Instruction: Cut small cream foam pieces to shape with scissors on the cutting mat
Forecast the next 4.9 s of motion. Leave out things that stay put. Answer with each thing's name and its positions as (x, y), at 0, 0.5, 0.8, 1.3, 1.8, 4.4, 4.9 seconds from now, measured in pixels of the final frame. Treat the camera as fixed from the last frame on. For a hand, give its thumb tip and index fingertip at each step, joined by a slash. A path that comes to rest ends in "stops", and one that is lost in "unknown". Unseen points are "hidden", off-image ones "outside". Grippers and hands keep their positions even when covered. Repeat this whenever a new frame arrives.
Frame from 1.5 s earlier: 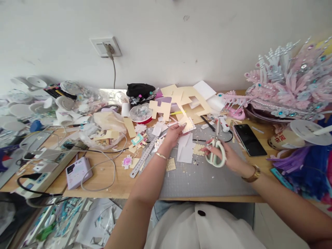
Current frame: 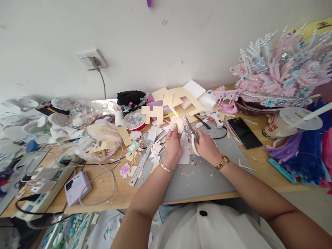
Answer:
white-handled scissors: (193, 137) (192, 138) (192, 138) (192, 138) (193, 138) (203, 146) (203, 146)

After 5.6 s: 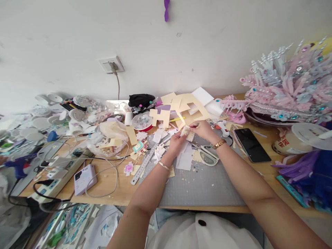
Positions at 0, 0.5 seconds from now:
right hand: (188, 129)/(187, 130) (199, 129)/(197, 125)

